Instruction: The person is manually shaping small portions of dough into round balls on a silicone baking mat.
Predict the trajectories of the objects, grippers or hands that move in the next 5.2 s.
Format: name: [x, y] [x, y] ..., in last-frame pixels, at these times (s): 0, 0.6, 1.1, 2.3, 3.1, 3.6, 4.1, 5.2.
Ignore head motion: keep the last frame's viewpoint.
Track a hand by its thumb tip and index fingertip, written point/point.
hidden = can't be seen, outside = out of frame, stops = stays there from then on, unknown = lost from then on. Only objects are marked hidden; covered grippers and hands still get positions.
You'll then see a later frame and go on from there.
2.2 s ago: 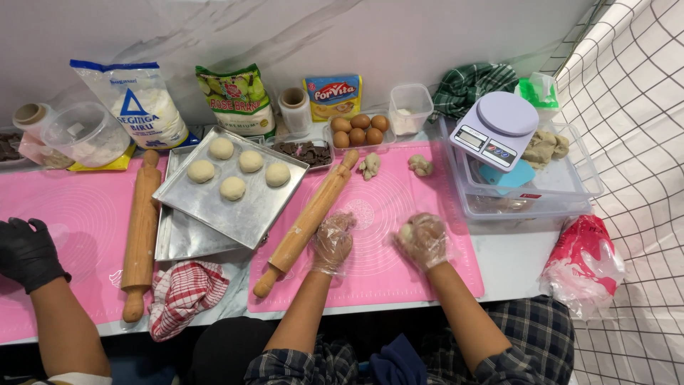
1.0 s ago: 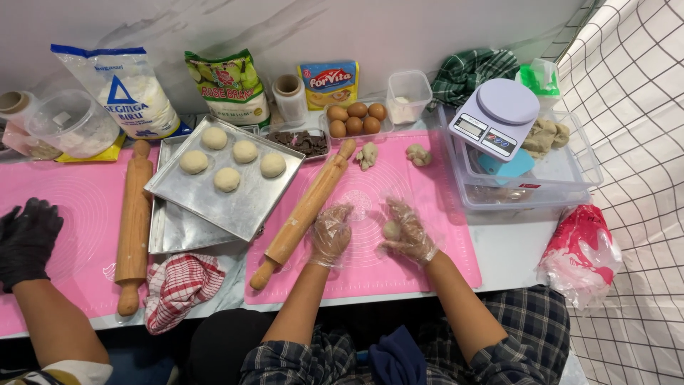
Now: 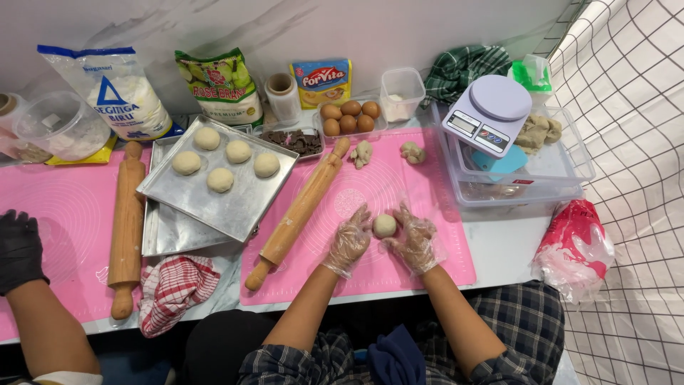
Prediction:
left hand: [372, 234]/[371, 206] [367, 235]/[379, 219] [359, 226]/[361, 202] [364, 230]/[368, 212] [361, 234]/[364, 210] [362, 235]/[359, 205] [379, 241]/[382, 221] [368, 229]/[372, 214]
right hand: [376, 240]/[388, 208] [371, 254]/[388, 216] [376, 246]/[375, 216] [375, 240]/[383, 215] [372, 241]/[386, 211] [382, 237]/[395, 214] [392, 236]/[395, 222] [392, 220]/[394, 218]

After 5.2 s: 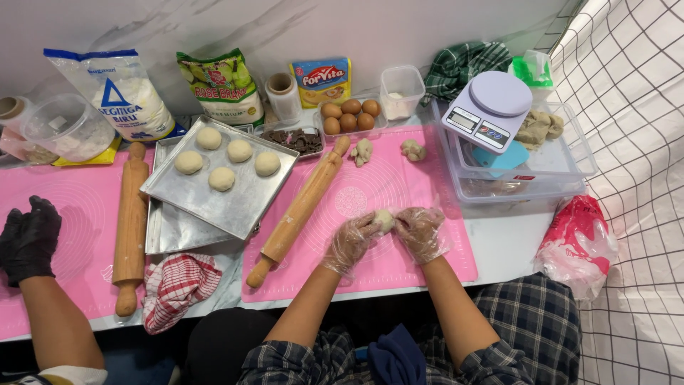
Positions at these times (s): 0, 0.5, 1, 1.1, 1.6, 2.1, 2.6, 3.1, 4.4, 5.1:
round dough ball: [383, 220] [382, 221] [383, 220] [384, 221] [383, 221] [398, 228] hidden hidden hidden [410, 219]
left hand: [370, 227]/[374, 212] [378, 235]/[380, 217] [370, 221]/[368, 209] [366, 217]/[363, 199] [361, 222]/[373, 215] [335, 208]/[334, 193] [319, 209]/[333, 198] unknown
right hand: [394, 217]/[396, 215] [399, 221]/[399, 215] [377, 238]/[387, 200] [377, 238]/[386, 200] [372, 243]/[379, 205] [380, 219]/[378, 222] [383, 207]/[394, 207] [372, 229]/[373, 223] [394, 223]/[401, 214] [405, 217]/[397, 217]

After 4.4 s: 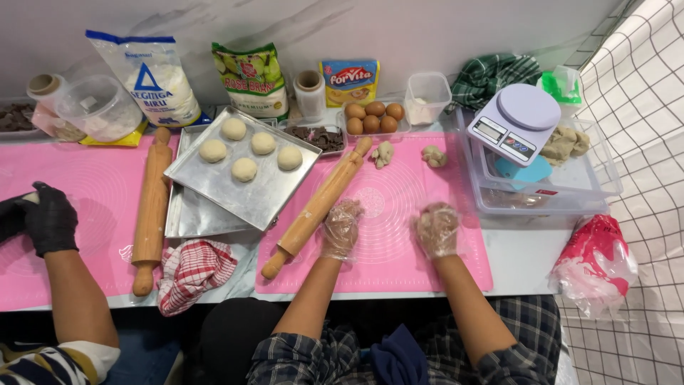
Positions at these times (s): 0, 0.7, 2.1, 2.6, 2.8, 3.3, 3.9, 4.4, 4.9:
round dough ball: hidden [427, 225] [404, 232] stops
right hand: [408, 228]/[415, 220] [422, 222]/[414, 221] [391, 264]/[398, 223] [400, 256]/[412, 218] [399, 254]/[415, 216] [399, 255]/[423, 217] [399, 249]/[413, 218] [396, 242]/[414, 223] [397, 243]/[412, 225]

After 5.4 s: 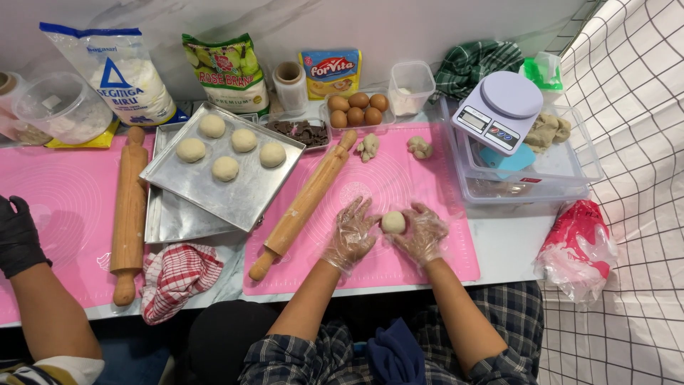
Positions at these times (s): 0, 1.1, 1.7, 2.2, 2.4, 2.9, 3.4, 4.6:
round dough ball: [393, 222] [391, 215] [389, 216] [387, 217] stops
left hand: [378, 240]/[378, 215] [375, 238]/[380, 209] [372, 240]/[379, 209] [369, 233]/[373, 206] [364, 229]/[369, 200] [359, 228]/[358, 194] [359, 227]/[359, 196] [373, 232]/[373, 199]
right hand: [388, 237]/[400, 213] [382, 228]/[397, 201] [383, 232]/[394, 207] [377, 231]/[392, 196] [377, 233]/[388, 197] [375, 244]/[385, 204] [367, 248]/[369, 214] [374, 239]/[389, 211]

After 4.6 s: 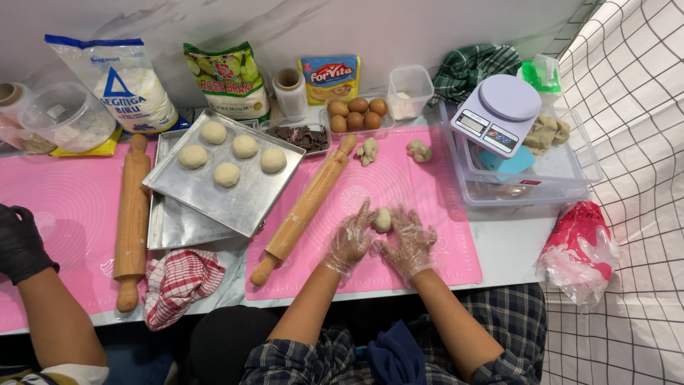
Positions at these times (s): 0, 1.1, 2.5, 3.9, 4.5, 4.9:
left hand: [373, 235]/[372, 204] [374, 230]/[373, 206] [370, 232]/[372, 205] [360, 221]/[361, 202] [363, 220]/[359, 200] [365, 220]/[360, 200]
right hand: [375, 243]/[389, 215] [375, 239]/[385, 204] [386, 235]/[392, 216] [372, 239]/[379, 209] stops

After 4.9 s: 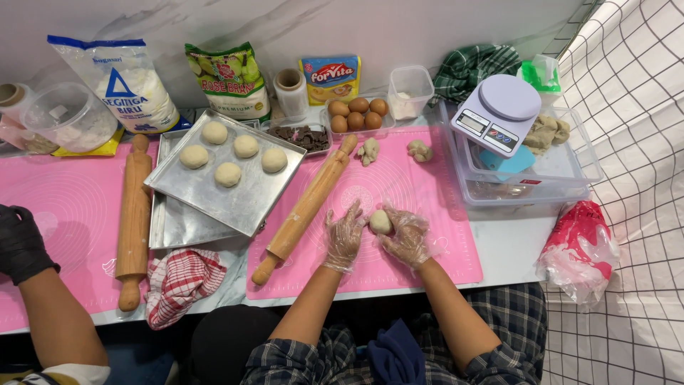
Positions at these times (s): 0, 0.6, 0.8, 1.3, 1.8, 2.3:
left hand: [365, 218]/[359, 199] [364, 218]/[360, 198] [364, 218]/[361, 198] [363, 218]/[359, 197] [370, 224]/[362, 196] [370, 231]/[374, 212]

